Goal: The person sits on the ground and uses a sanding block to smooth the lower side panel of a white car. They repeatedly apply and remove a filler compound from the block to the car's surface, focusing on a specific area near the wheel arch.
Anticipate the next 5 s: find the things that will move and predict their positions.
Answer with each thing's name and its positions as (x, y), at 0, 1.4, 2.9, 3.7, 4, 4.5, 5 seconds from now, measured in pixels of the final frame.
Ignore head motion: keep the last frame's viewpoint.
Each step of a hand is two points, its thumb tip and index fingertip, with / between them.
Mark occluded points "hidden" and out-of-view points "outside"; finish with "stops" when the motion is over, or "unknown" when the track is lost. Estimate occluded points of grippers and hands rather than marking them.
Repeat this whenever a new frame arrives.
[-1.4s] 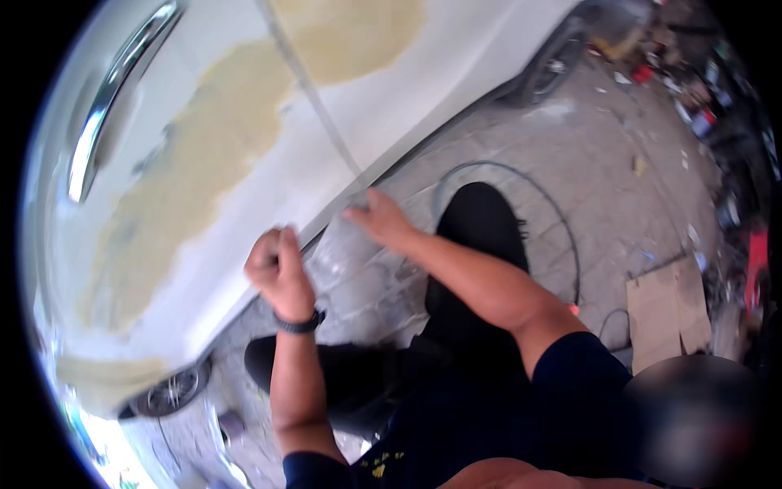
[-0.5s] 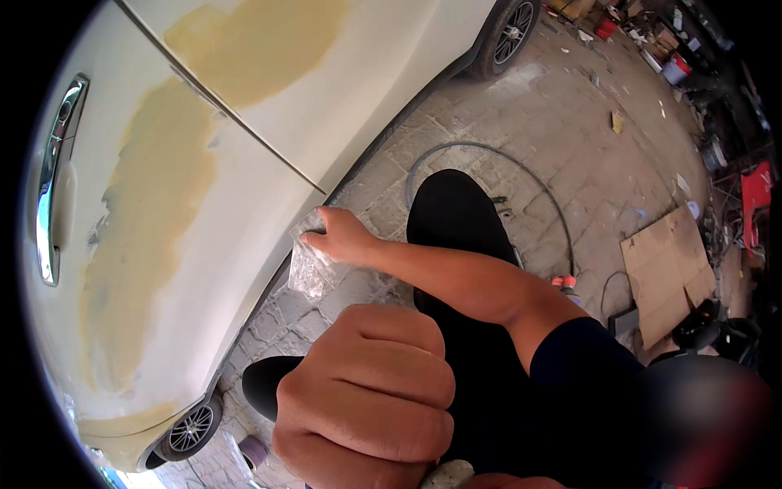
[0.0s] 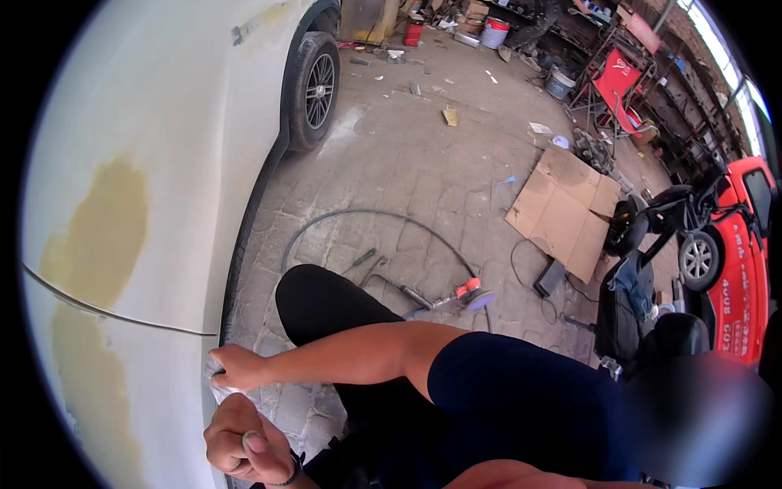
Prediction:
gray metal filler scraper: (214, 370) (231, 365) (224, 350) (213, 366) (260, 395) (229, 375) (242, 409)
gray metal filler scraper: hidden (255, 406) (240, 406) (232, 420) (230, 424) (241, 403) (273, 414)
left hand: (255, 435)/(251, 451) (247, 418)/(229, 407) (237, 426)/(236, 411) (229, 441)/(226, 428) (209, 434)/(218, 429) (248, 422)/(240, 410) (263, 415)/(256, 403)
right hand: (216, 381)/(220, 364) (218, 369)/(218, 355) (208, 354)/(213, 340) (196, 355)/(207, 350) (220, 402)/(227, 391) (226, 387)/(234, 383) (242, 417)/(244, 410)

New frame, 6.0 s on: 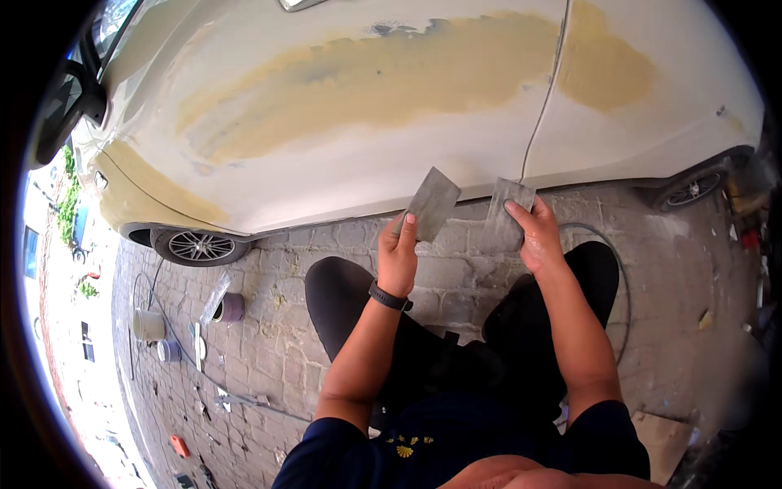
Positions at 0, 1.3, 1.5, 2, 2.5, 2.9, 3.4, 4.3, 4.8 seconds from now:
gray metal filler scraper: (510, 210) (490, 223) (488, 213) (463, 237) (497, 220) (467, 246) (490, 226) stops
gray metal filler scraper: (431, 204) (453, 249) (463, 244) (457, 264) (460, 232) (455, 262) (444, 227) (455, 240) (453, 241)
left hand: (410, 215)/(425, 212) (450, 242)/(454, 230) (453, 243)/(462, 221) (452, 245)/(461, 231) (452, 236)/(458, 217) (454, 246)/(469, 229) (447, 231)/(438, 214) (461, 239)/(467, 223) (460, 236)/(466, 224)
right hand: (511, 202)/(508, 195) (488, 217)/(490, 209) (491, 207)/(496, 205) (455, 238)/(456, 234) (498, 208)/(499, 207) (460, 242)/(458, 236) (491, 216)/(490, 202) (489, 217)/(492, 207) (487, 218)/(491, 212)

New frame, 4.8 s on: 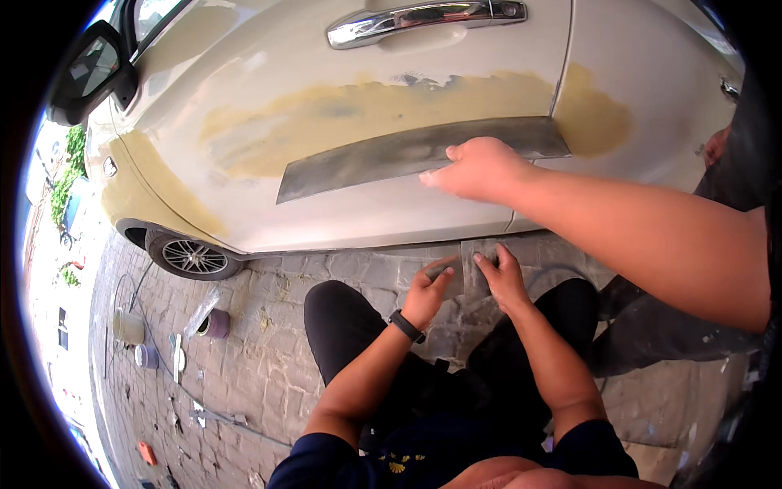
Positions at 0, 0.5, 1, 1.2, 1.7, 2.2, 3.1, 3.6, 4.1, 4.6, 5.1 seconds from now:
gray metal filler scraper: (478, 265) (483, 264) (478, 270) (478, 269) (473, 269) (472, 269) (475, 268) (486, 262) (475, 271) (464, 275) (488, 260)
gray metal filler scraper: (446, 275) (451, 268) (443, 276) (446, 275) (439, 278) (437, 278) (463, 285) (461, 275) (465, 289) (460, 300) (459, 273)
left hand: (452, 270)/(458, 260) (457, 266)/(463, 257) (452, 270)/(458, 263) (453, 270)/(456, 263) (448, 272)/(449, 266) (450, 272)/(453, 269) (461, 281)/(461, 264) (461, 288)/(467, 263) stops
right hand: (478, 256)/(482, 251) (481, 255)/(483, 250) (473, 259)/(477, 256) (471, 259)/(475, 255) (469, 259)/(483, 250) (471, 259)/(486, 248) (473, 258)/(473, 254) (486, 249)/(489, 251) (470, 263)/(474, 262) (460, 275)/(466, 270) (488, 246)/(491, 246)

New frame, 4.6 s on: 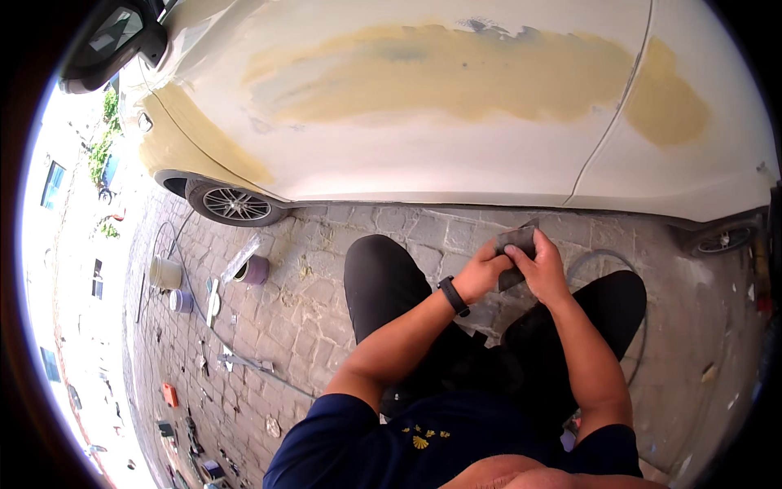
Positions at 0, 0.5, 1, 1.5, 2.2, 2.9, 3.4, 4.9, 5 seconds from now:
gray metal filler scraper: (517, 247) (543, 234) (513, 241) (564, 222) (559, 224) (535, 245) (545, 219) (554, 237) (561, 221)
gray metal filler scraper: (508, 273) (512, 243) (508, 270) (514, 258) (517, 226) (506, 237) (503, 237) (492, 212) (478, 202)
left hand: (514, 261)/(524, 235) (509, 259)/(520, 232) (504, 254)/(514, 237) (511, 241)/(505, 246) (500, 226)/(508, 222) (507, 240)/(502, 234) (494, 245)/(501, 232) (481, 203)/(488, 200) (465, 197)/(476, 196)
right hand: (513, 246)/(519, 241) (545, 219)/(548, 220) (511, 241)/(518, 240) (577, 215)/(573, 207) (564, 216)/(564, 207) (540, 234)/(529, 224) (547, 217)/(553, 225) (563, 222)/(561, 218) (573, 213)/(568, 208)

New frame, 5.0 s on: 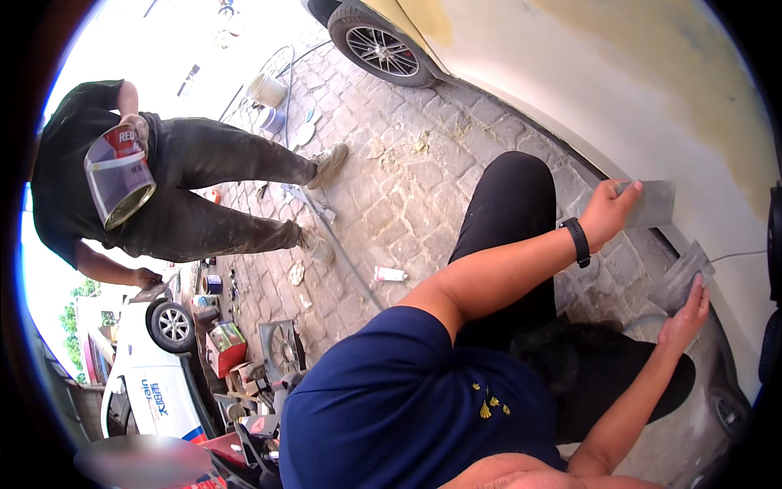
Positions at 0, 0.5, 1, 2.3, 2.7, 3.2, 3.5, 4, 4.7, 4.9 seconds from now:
gray metal filler scraper: (682, 278) (680, 261) (677, 254) (586, 200) (594, 209) (503, 127) (553, 193) (538, 205) (555, 201) (566, 171)
gray metal filler scraper: (648, 204) (666, 230) (669, 234) (571, 203) (581, 210) (495, 127) (548, 199) (523, 223) (537, 214) (549, 178)
purple can of body filler: (120, 178) (120, 178) (120, 178) (120, 178) (194, 115) (373, 143) (417, 184) (389, 175) (393, 172) (410, 167)
left hand: (643, 192)/(647, 197) (650, 235)/(657, 234) (650, 247)/(658, 236) (144, 227)/(152, 199) (136, 139)/(205, 92) (303, 149)/(344, 94) (356, 218)/(367, 141) (350, 226)/(395, 167) (343, 212)/(396, 154) (356, 177)/(414, 143)
right hand: (695, 280)/(693, 272) (684, 266)/(683, 263) (692, 277)/(702, 267) (590, 215)/(590, 205) (603, 214)/(598, 199) (526, 127)/(496, 108) (567, 174)/(549, 174) (558, 198)/(529, 162) (571, 200)/(547, 155) (583, 176)/(555, 145)

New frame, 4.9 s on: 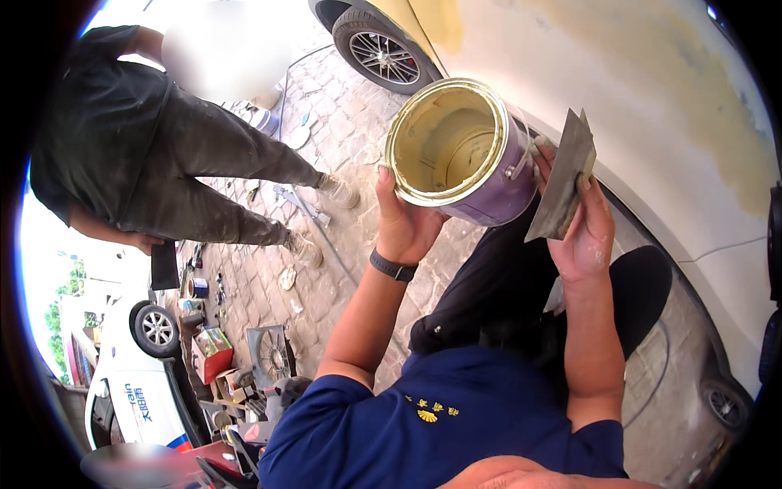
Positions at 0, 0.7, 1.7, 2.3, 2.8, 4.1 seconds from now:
gray metal filler scraper: (574, 171) (643, 185) (635, 170) (645, 201) (659, 227) (679, 248)
gray metal filler scraper: (558, 177) (641, 179) (633, 169) (641, 197) (635, 231) (661, 241)
purple can of body filler: (462, 152) (421, 180) (332, 336) (323, 326) hidden hidden
left hand: (381, 169)/(432, 142) (429, 217)/(348, 164) (324, 344)/(343, 348) (387, 220)/(422, 200) (580, 210)/(597, 164) (610, 187)/(635, 184)
right hand: (590, 175)/(564, 148) (652, 190)/(646, 177) (639, 180)/(631, 170) (653, 207)/(647, 193) (655, 238)/(648, 224) (677, 249)/(671, 246)

